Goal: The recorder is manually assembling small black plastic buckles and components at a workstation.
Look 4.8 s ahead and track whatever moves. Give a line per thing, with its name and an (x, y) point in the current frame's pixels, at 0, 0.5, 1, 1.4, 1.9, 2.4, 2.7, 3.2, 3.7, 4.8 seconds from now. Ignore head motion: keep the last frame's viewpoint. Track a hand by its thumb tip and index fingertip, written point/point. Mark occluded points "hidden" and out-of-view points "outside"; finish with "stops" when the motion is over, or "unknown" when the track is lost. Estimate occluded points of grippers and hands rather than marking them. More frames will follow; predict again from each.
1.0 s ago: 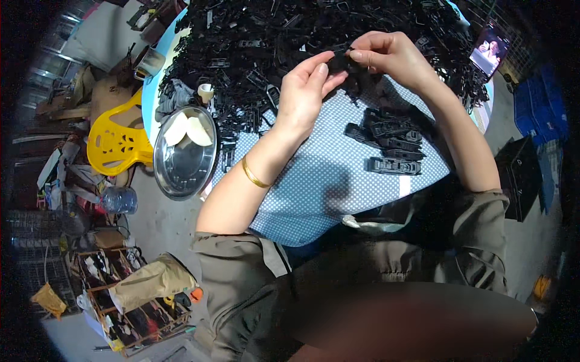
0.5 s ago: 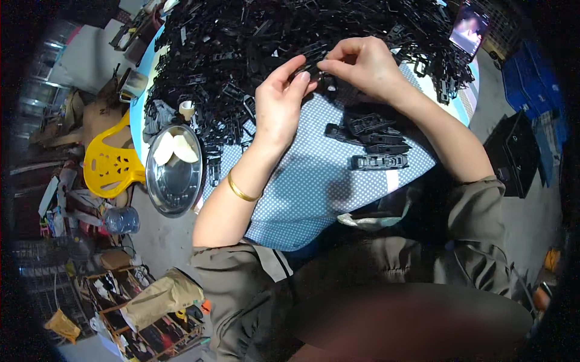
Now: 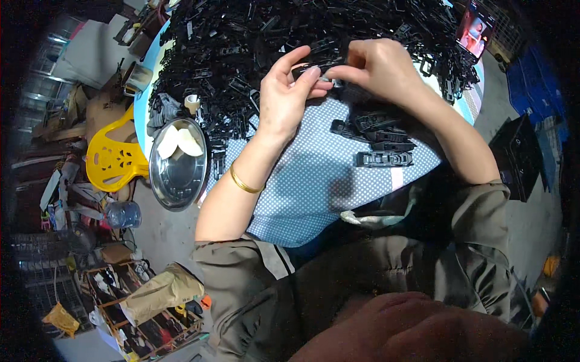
black plastic buckle body: (310, 73) (327, 73) (315, 58) (313, 67) (317, 66) (312, 67) (312, 64) (342, 86) (370, 110) (370, 110)
small black plastic insert: hidden (422, 56) (335, 41) (320, 63) (322, 62) (320, 65) (319, 62) hidden hidden hidden
left hand: (317, 68)/(307, 51) (319, 72)/(316, 59) (301, 63)/(304, 50) (300, 66)/(304, 54) (307, 70)/(308, 54) (313, 70)/(305, 54) (312, 65)/(311, 49) (383, 144)/(390, 117) (315, 86)/(305, 81) (322, 79)/(316, 64)
right hand: (337, 70)/(358, 63) (432, 75)/(429, 68) (344, 49)/(335, 41) (332, 60)/(322, 50) (337, 63)/(327, 51) (331, 70)/(328, 51) (329, 67)/(326, 60) (352, 80)/(333, 73) (379, 12)/(381, 13) (380, 59)/(376, 43)

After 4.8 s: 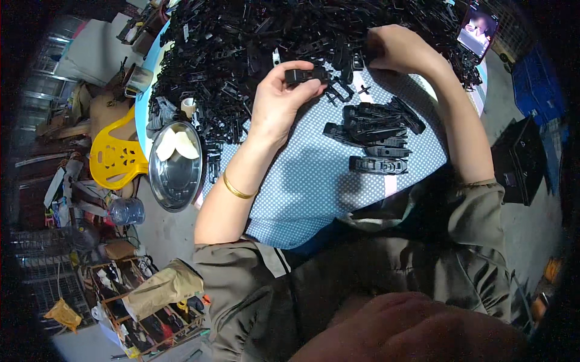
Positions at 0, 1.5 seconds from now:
small black plastic component: (371, 47) (311, 67)
left hand: (315, 82)/(309, 66) (296, 69)/(305, 57)
right hand: (378, 59)/(374, 42) (336, 86)/(320, 71)

